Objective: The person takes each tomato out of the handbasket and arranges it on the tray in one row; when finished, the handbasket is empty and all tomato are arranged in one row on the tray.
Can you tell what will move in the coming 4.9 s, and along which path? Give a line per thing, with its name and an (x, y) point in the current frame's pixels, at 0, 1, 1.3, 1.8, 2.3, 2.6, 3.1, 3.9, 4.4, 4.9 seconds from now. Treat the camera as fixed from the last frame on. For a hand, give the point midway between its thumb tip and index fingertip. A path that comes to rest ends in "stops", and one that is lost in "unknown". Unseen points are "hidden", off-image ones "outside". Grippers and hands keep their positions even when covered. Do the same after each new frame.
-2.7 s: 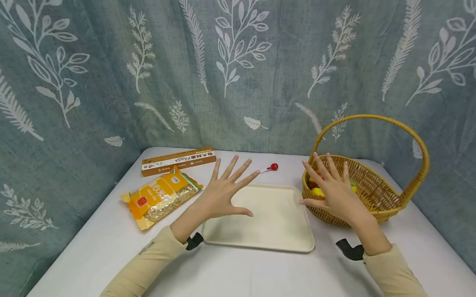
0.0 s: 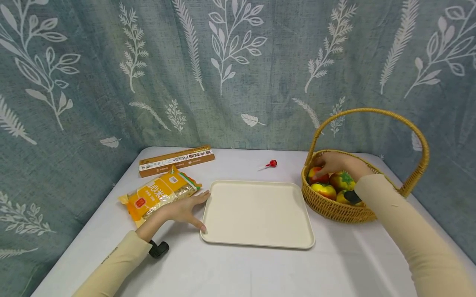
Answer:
red-yellow tomato with green stem: (318, 175) (326, 168) (328, 165) (327, 164) (322, 160) (315, 161) (293, 175) (257, 183) (239, 195) (230, 198)
right hand: (314, 171) (326, 162) (333, 159) (333, 160) (329, 158) (322, 160) (303, 173) (266, 179) (245, 190) (236, 192)

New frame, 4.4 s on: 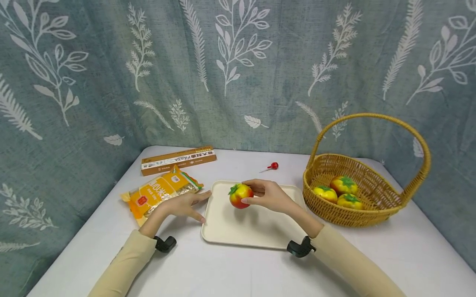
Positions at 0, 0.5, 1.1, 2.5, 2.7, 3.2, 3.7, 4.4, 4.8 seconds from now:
red-yellow tomato with green stem: (241, 196) (231, 199) (232, 199) (224, 201) stops
right hand: (247, 190) (238, 192) (240, 193) (232, 198) (232, 198) (236, 197) (246, 194) (266, 190) (290, 180)

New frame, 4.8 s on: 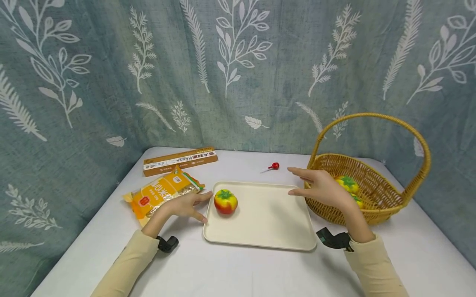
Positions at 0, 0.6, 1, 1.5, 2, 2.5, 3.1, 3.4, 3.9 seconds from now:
right hand: (291, 180) (325, 169) (339, 168) (349, 172) (347, 171) (347, 168) (347, 175) (347, 177) (343, 180)

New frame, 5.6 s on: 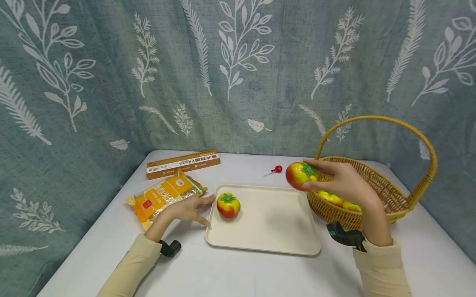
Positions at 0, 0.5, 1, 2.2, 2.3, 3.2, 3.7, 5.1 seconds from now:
red-yellow tomato with green stem: (301, 176) (292, 178) (277, 183) (256, 205) (256, 205) (253, 206) stops
right hand: (308, 172) (297, 174) (282, 180) (261, 200) stops

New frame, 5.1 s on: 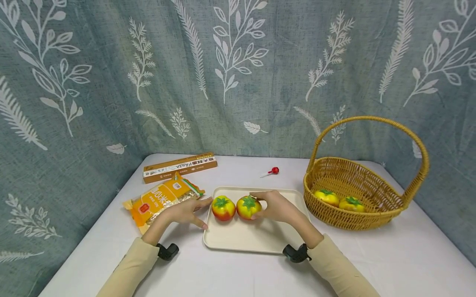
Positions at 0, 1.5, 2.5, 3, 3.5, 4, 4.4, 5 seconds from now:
red-yellow tomato with green stem: (325, 198) (325, 198) (325, 198) (325, 198) (325, 197) (324, 196) (327, 192) (326, 181)
right hand: (256, 203) (314, 178) (330, 182) (328, 188) (327, 191) (327, 191) (329, 186) (330, 176)

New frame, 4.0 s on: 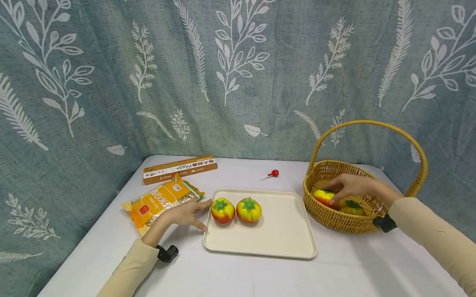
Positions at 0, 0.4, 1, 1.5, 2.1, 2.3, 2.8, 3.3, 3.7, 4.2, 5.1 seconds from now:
red-yellow tomato with green stem: (324, 199) (327, 195) (326, 184) (329, 177) (315, 179) (302, 183) (288, 195) (280, 205) (278, 212) stops
right hand: (327, 194) (329, 189) (330, 179) (332, 175) (321, 177) (308, 182) (293, 193) (285, 202) (282, 207) (279, 209) unknown

